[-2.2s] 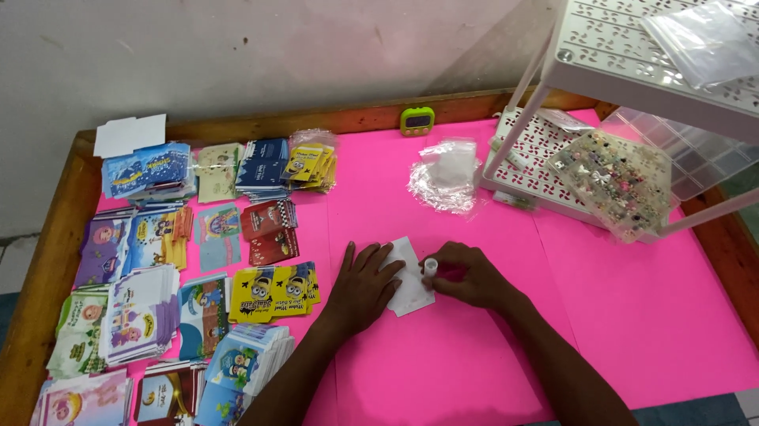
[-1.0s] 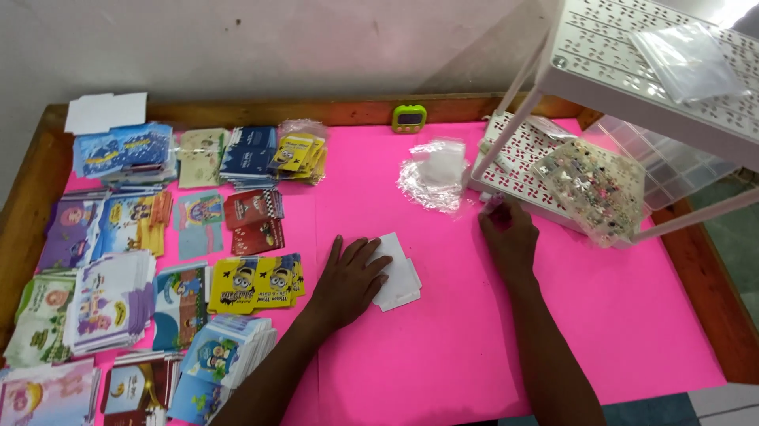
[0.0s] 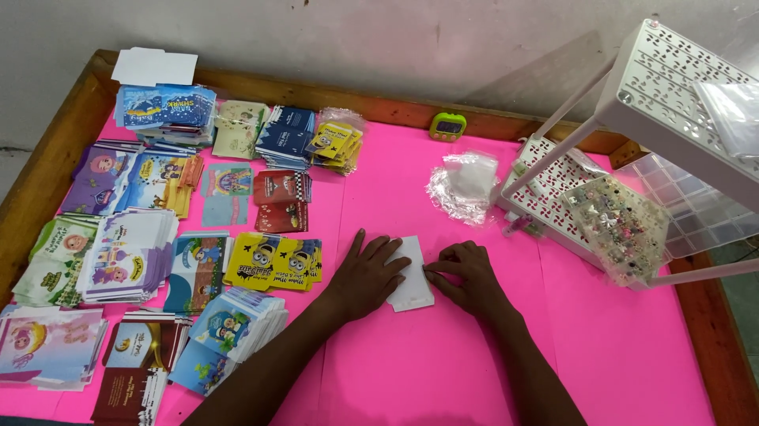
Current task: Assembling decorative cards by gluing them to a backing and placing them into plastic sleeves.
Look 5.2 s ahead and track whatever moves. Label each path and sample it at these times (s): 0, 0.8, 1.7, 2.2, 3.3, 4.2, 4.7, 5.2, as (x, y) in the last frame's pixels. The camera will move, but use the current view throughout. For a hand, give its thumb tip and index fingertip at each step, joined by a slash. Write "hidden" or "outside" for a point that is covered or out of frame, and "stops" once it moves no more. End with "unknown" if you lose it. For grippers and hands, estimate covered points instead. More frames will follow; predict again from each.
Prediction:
yellow Minion card with white back: (409, 275) (406, 273) (409, 268) (407, 268) (414, 285) (412, 300) (421, 272) (402, 259)
left hand: (402, 276)/(407, 262) (419, 316)/(416, 280) (410, 295)/(412, 281) (412, 291)/(395, 242) (409, 308)/(406, 290) (411, 291)/(410, 284) (410, 276)/(410, 266) (395, 250)/(393, 250)
right hand: (430, 273)/(428, 270) (429, 291)/(427, 279) (430, 286)/(431, 276) (428, 291)/(431, 277) (428, 292)/(433, 278) (428, 292)/(425, 283) (431, 270)/(428, 270) (411, 261)/(408, 257)

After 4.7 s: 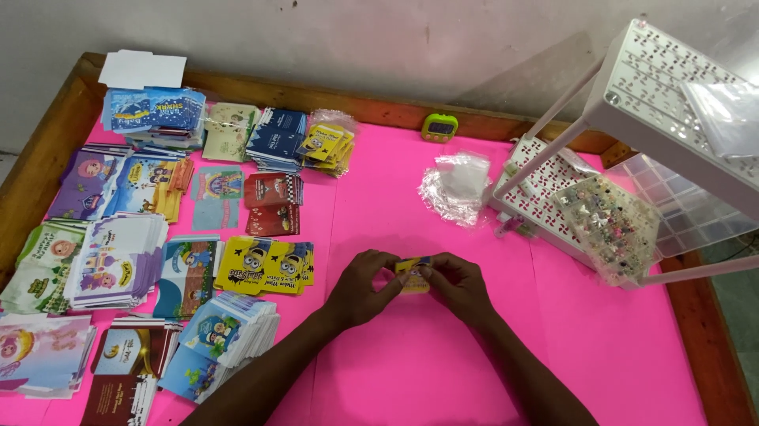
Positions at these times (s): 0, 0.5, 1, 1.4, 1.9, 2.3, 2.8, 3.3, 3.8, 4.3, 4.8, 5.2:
yellow Minion card with white back: (413, 275) (393, 262) (444, 210) (469, 169) (465, 181) (425, 210) (427, 204) (440, 220) (434, 223) (401, 254) (409, 278) (410, 267)
small clear plastic sleeve: hidden hidden hidden hidden hidden hidden (391, 264) (390, 255) (375, 232) (377, 231) (402, 277) (398, 271)
left hand: (401, 279)/(401, 268) (385, 253)/(384, 252) (393, 265)/(385, 238) (393, 270)/(393, 245) (393, 270)/(395, 247) (395, 263)/(392, 250) (392, 256)/(396, 250) (385, 251)/(388, 251) (365, 237)/(372, 231) (382, 249)/(390, 248) (395, 272)/(397, 263) (389, 264)/(382, 261)
right hand: (423, 272)/(420, 272) (402, 264)/(399, 260) (459, 227)/(456, 225) (439, 214)/(458, 186) (456, 218)/(457, 197) (413, 256)/(425, 225) (417, 255)/(433, 220) (444, 235)/(470, 212) (445, 234)/(466, 215) (408, 256)/(403, 257) (415, 269)/(418, 276) (416, 263)/(417, 266)

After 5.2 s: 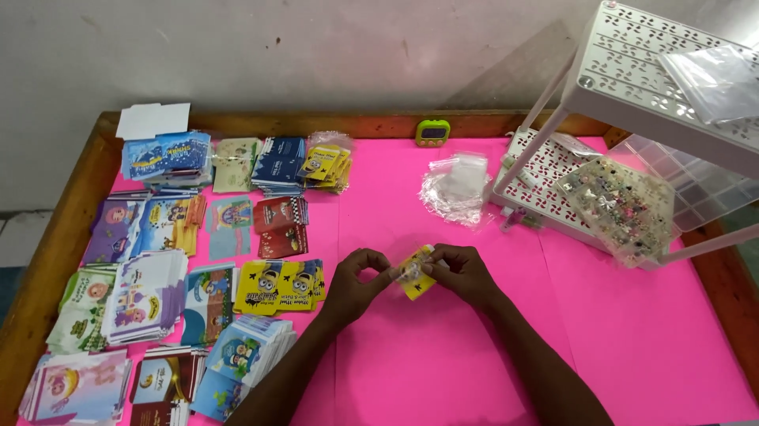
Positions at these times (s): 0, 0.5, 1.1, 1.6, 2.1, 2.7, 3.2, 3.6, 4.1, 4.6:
yellow Minion card with white back: (416, 272) (421, 284) (439, 232) (427, 255) (425, 265) (422, 278) (425, 283) (430, 289) (436, 294) (434, 300)
small clear plastic sleeve: (406, 277) (405, 290) (407, 281) (401, 295) (390, 294) (386, 298) (389, 301) (406, 290) (414, 289) (417, 292)
left hand: (395, 271)/(388, 269) (399, 285)/(396, 283) (400, 274)/(397, 277) (399, 273)/(397, 274) (398, 271)/(398, 276) (398, 275)/(398, 278) (404, 284)/(404, 280) (406, 284)/(403, 268) (409, 291)/(414, 277) (408, 291)/(416, 276)
right hand: (422, 268)/(424, 270) (418, 277)/(420, 280) (449, 240)/(461, 210) (430, 256)/(428, 247) (427, 269)/(424, 239) (426, 268)/(424, 263) (428, 268)/(421, 256) (429, 271)/(422, 267) (432, 274)/(427, 275) (429, 287)/(422, 285)

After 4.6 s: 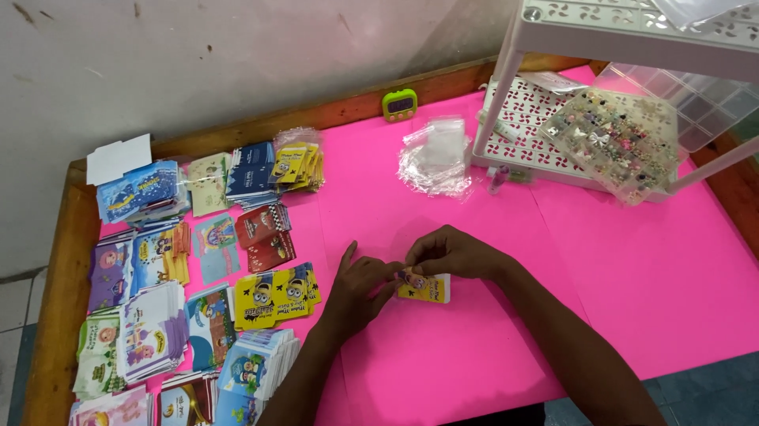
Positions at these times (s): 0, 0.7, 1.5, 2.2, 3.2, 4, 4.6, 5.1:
yellow Minion card with white back: (423, 285) (428, 286) (423, 288) (406, 254) (393, 258) (383, 263) stops
small clear plastic sleeve: (406, 280) (406, 280) (401, 279) (373, 285) (377, 281) (383, 263) (386, 258) (386, 256)
left hand: (398, 281)/(402, 264) (403, 286)/(406, 278) (403, 278)/(402, 270) (377, 256)/(378, 251) (377, 257)/(373, 241) (382, 262)/(386, 258) (383, 261)/(387, 261) (377, 256)/(384, 256)
right hand: (416, 272)/(408, 272) (410, 271)/(401, 272) (413, 273)/(404, 269) (409, 245)/(405, 242) (411, 248)/(403, 248) (401, 253)/(394, 243) (398, 257)/(390, 246) (400, 251)/(394, 225)

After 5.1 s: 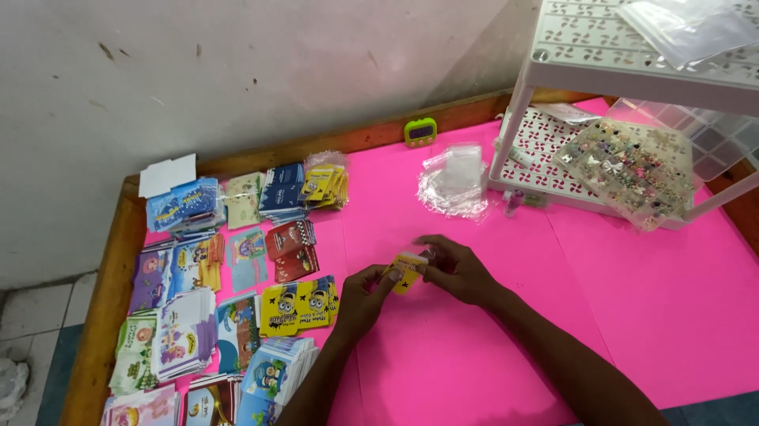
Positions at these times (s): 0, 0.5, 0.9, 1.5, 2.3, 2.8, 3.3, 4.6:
yellow Minion card with white back: (404, 273) (365, 234) (372, 200) (366, 185) stops
small clear plastic sleeve: (406, 271) (365, 233) (372, 198) (366, 183) stops
yellow Minion card with white back: (295, 306) (295, 306) (295, 306) (295, 306) (295, 306) (301, 309) (310, 291) (412, 255)
left hand: (397, 272)/(403, 272) (352, 253)/(356, 247) (373, 218)/(373, 204) (402, 217)/(377, 206) (335, 261)/(322, 266) (315, 313)/(312, 312) (316, 300)/(308, 314) (403, 283)/(402, 269)
right hand: (418, 268)/(413, 243) (429, 254)/(436, 219) (429, 259)/(433, 223) (429, 260)/(430, 227) (428, 259)/(425, 234) (424, 260)/(423, 248) (424, 258)/(421, 250) (466, 220)/(484, 211)

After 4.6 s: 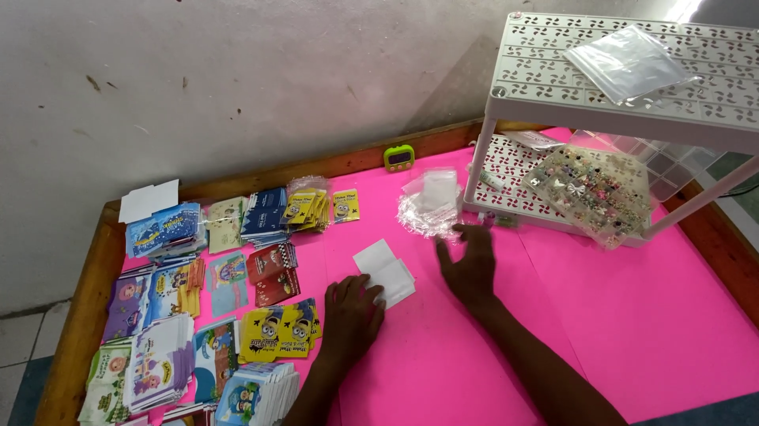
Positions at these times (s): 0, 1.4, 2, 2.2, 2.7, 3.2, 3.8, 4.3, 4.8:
glue stick: (485, 221) (409, 270) (406, 272) (406, 271) (399, 293) (401, 298) (455, 230) (486, 216) (481, 221)
yellow Minion card with white back: (383, 275) (364, 298) stops
right hand: (439, 240)/(455, 231) (397, 285)/(403, 268) (403, 281)/(402, 263) (402, 281)/(398, 263) (399, 305)/(396, 286) (403, 309)/(396, 295) (453, 240)/(468, 234) (478, 222)/(492, 215) (461, 230)/(504, 208)

